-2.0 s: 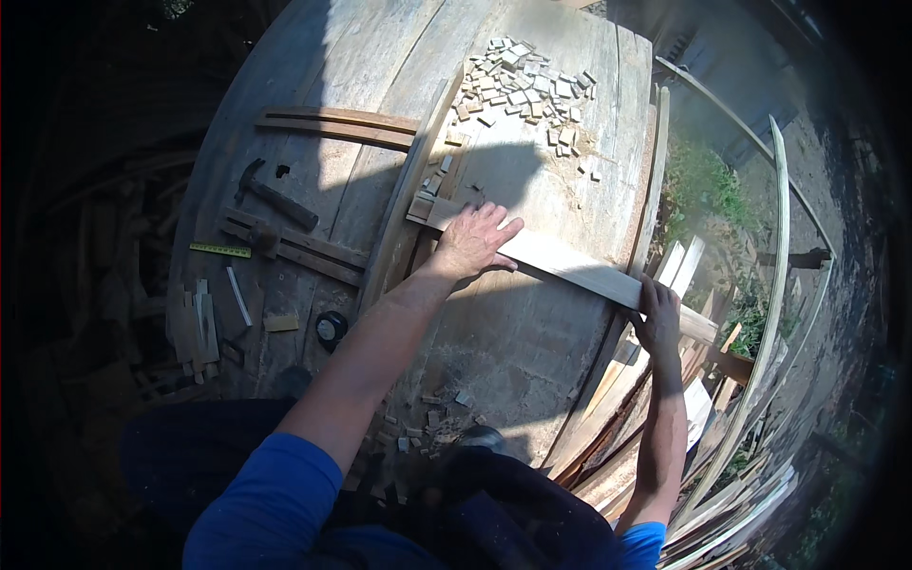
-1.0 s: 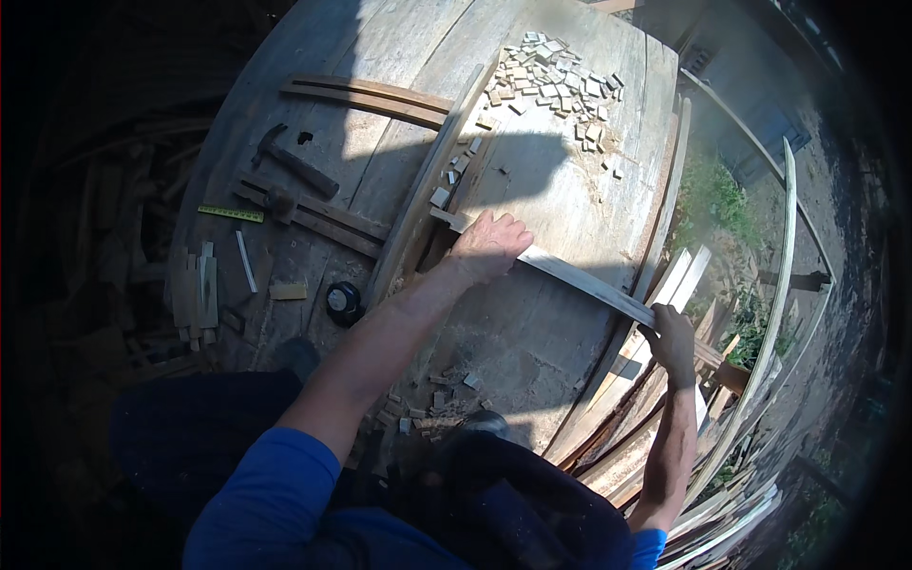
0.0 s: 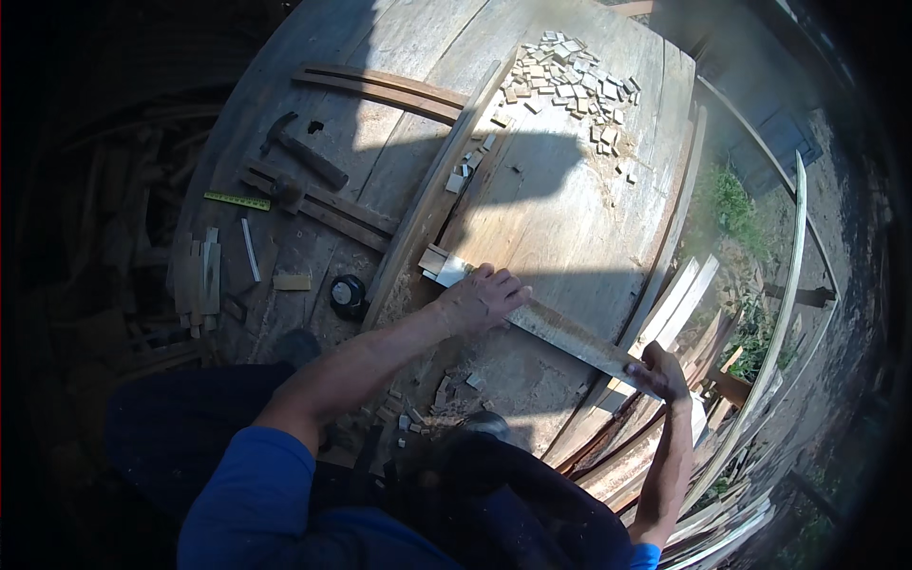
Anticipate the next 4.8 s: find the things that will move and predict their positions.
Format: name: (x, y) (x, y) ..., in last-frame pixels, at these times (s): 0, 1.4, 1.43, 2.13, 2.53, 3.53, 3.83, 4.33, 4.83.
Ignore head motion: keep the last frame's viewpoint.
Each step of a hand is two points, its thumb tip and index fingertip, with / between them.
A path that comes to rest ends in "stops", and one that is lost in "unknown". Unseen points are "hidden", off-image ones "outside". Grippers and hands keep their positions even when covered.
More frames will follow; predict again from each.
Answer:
pale wooden slat with tenon ends: (566, 333) (579, 303) (579, 303) (585, 281) (590, 270) (575, 304) (582, 286) (583, 279) (588, 272)
left hand: (507, 327)/(526, 290) (508, 273)/(510, 267) (508, 271)/(510, 265) (508, 256)/(520, 241) (513, 247)/(526, 226) (505, 277)/(509, 261) (504, 259)/(512, 249) (506, 251)/(516, 239) (511, 241)/(521, 229)
right hand: (627, 370)/(643, 358) (637, 350)/(647, 333) (635, 349)/(646, 332) (642, 330)/(654, 311) (647, 319)/(658, 302) (634, 349)/(645, 331) (640, 335)/(652, 322) (641, 331)/(654, 318) (645, 325)/(656, 308)

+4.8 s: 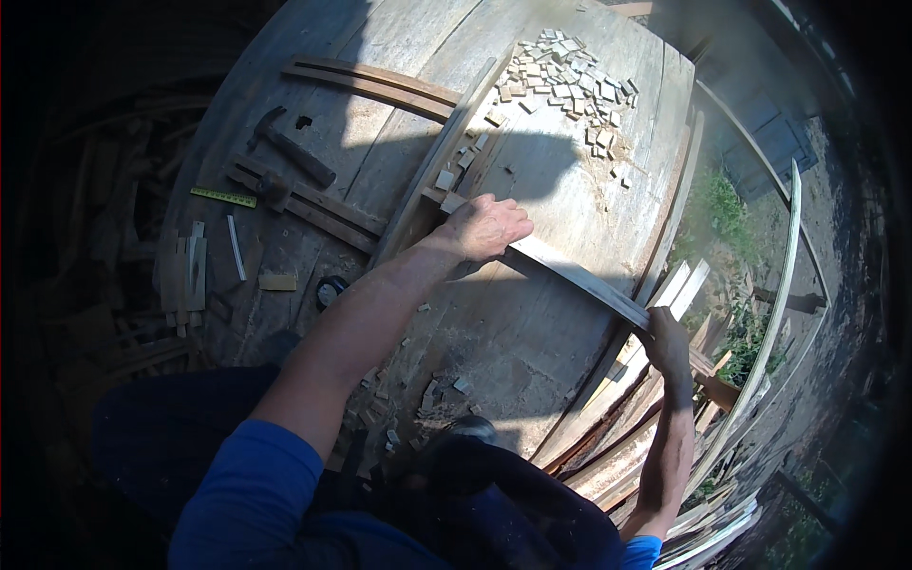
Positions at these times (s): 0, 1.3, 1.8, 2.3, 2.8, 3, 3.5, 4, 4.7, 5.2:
pale wooden slat with tenon ends: (580, 276) (649, 287) (566, 322) (571, 295) (574, 281) (577, 275) (584, 273) (556, 341) (571, 301) (579, 285)
left hand: (503, 243)/(513, 232) (585, 397)/(613, 360) (514, 323)/(524, 280) (518, 294)/(515, 251) (524, 277)/(522, 232) (529, 274)/(524, 226) (528, 274)/(532, 226) (499, 332)/(507, 293) (501, 285)/(514, 252) (514, 272)/(521, 230)
right hand: (636, 331)/(648, 314) (639, 351)/(675, 313) (576, 344)/(593, 312) (617, 345)/(645, 314) (621, 336)/(649, 308) (625, 331)/(650, 303) (626, 333)/(652, 303) (623, 379)/(630, 363) (619, 356)/(639, 326) (627, 341)/(646, 307)

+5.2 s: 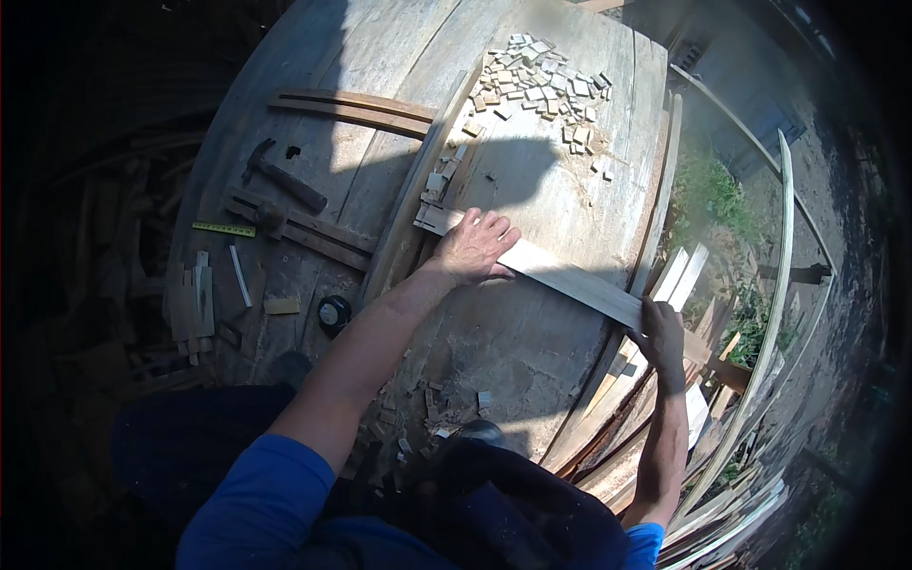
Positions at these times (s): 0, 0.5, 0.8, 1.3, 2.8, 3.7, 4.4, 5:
pale wooden slat with tenon ends: (573, 282) (578, 268) (555, 321) (560, 295) (578, 257) (562, 333) (546, 333) (560, 295)
left hand: (508, 276)/(510, 234) (514, 260)/(517, 218) (499, 321)/(494, 279) (502, 298)/(494, 258) (517, 256)/(508, 209) (501, 317)/(505, 292) (478, 324)/(493, 281) (499, 296)/(496, 256)
right hand: (628, 333)/(644, 297) (627, 325)/(646, 292) (613, 363)/(630, 327) (616, 341)/(634, 308) (630, 307)/(647, 274) (640, 377)/(641, 360) (617, 387)/(630, 347) (620, 347)/(640, 312)

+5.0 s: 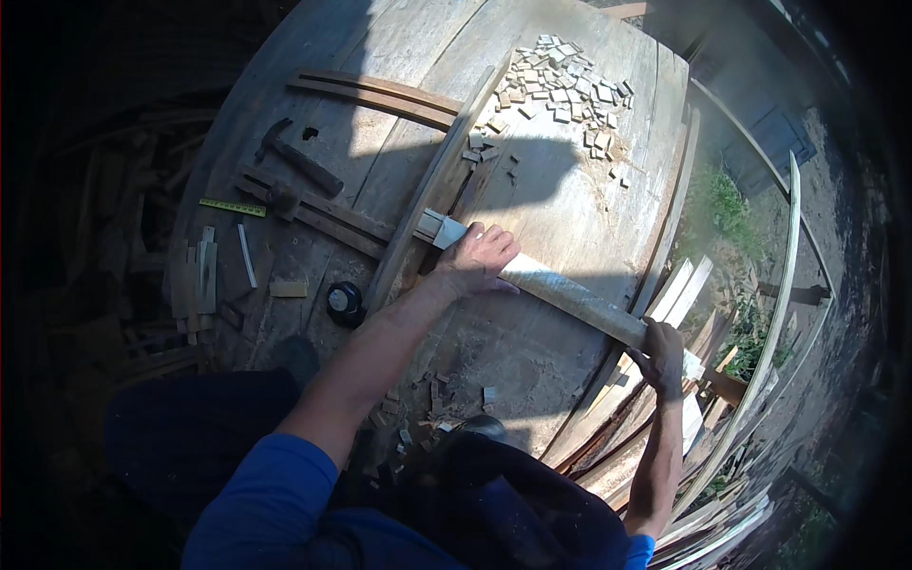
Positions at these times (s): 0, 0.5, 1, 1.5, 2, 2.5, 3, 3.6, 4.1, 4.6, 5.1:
pale wooden slat with tenon ends: (570, 296) (572, 289) (578, 278) (585, 263) (579, 301) (582, 296) (589, 277) (574, 305) (574, 321) (583, 303) (589, 283)
left hand: (510, 293)/(510, 253) (513, 283)/(515, 243) (524, 275)/(519, 229) (529, 259)/(525, 213) (520, 297)/(527, 257) (514, 269)/(515, 257) (521, 261)/(529, 236) (509, 289)/(511, 271) (514, 313)/(528, 284) (520, 273)/(519, 267) (528, 257)/(531, 244)
right hand: (625, 351)/(645, 319) (629, 343)/(649, 311) (635, 336)/(652, 302) (641, 321)/(659, 289) (636, 356)/(653, 324) (640, 344)/(654, 330) (647, 327)/(661, 312) (635, 353)/(649, 339) (630, 362)/(639, 349) (632, 348)/(645, 332) (640, 330)/(652, 315)

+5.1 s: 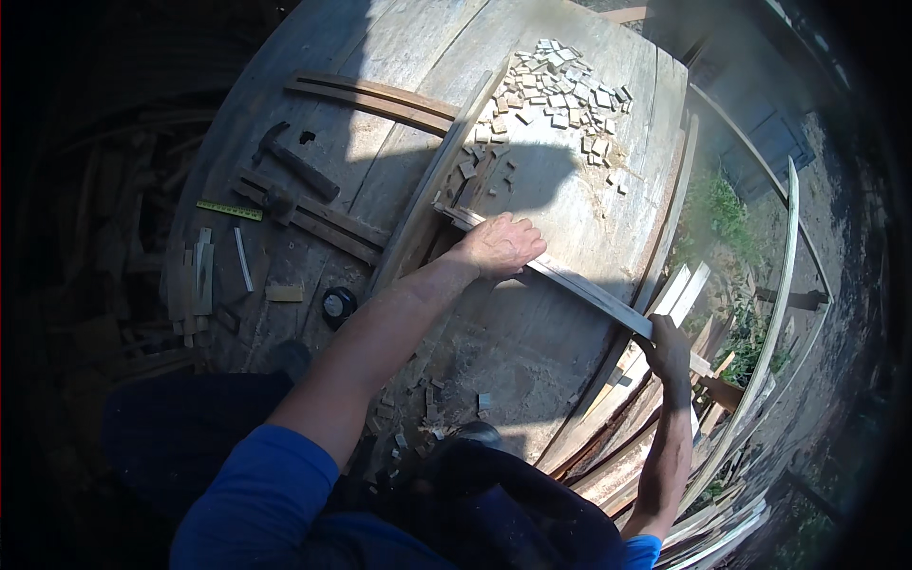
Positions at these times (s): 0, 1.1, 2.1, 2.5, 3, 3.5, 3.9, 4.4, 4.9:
pale wooden slat with tenon ends: (586, 289) (576, 302) (585, 275) (555, 342) (567, 311) (575, 295) (579, 287) (578, 293) (550, 340)
left hand: (524, 263)/(527, 250) (508, 270)/(508, 266) (517, 259)/(524, 239) (501, 332)/(518, 303) (502, 288)/(501, 275) (500, 266)/(510, 257) (503, 256)/(513, 248) (513, 270)/(520, 260) (470, 385)/(478, 324)
right hand: (636, 337)/(648, 321) (627, 349)/(638, 332) (637, 328)/(648, 310) (616, 378)/(630, 362) (624, 358)/(633, 340) (632, 344)/(640, 324) (635, 337)/(643, 317) (636, 342)/(646, 323) (636, 363)/(635, 349)

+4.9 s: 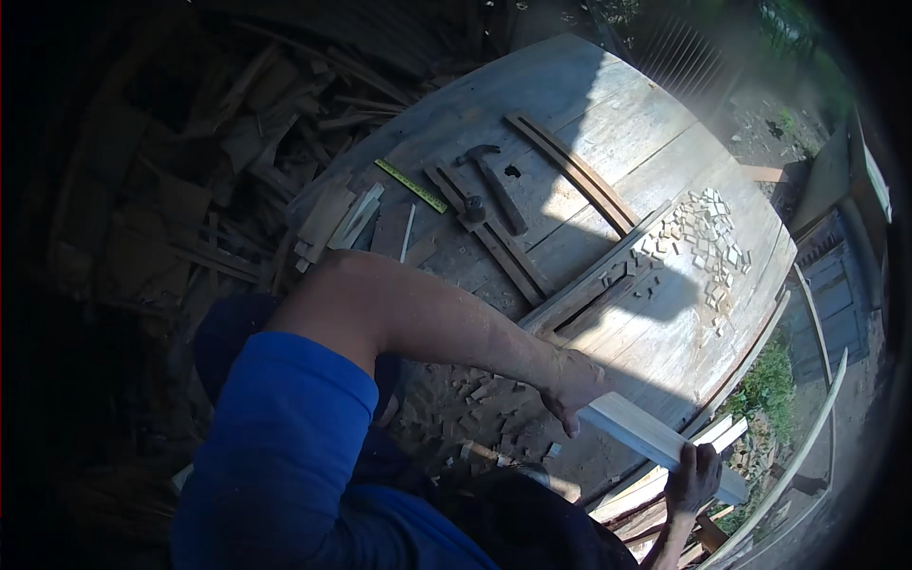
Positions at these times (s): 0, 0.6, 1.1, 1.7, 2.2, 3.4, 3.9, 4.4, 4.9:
pale wooden slat with tenon ends: (627, 425) (381, 230) (390, 229) (420, 210) (402, 230) stops
brown-stained wooden slat: hidden hidden (637, 546) outside outside (625, 435) (643, 420) (653, 403) (661, 394)
left hand: (572, 427)/(596, 385) (379, 270)/(358, 254) (374, 274)/(361, 249) (415, 159)/(412, 131) (519, 128)/(526, 102) (596, 425)/(616, 391) (609, 403)/(622, 367) (623, 388)/(635, 353) (632, 380)/(644, 344)
right hand: (684, 463)/(690, 450) (692, 443)/(713, 416) (612, 568)/(638, 554) outside outside (633, 467)/(656, 446) (651, 464)/(681, 444) (663, 451)/(692, 433) (671, 444)/(698, 427)

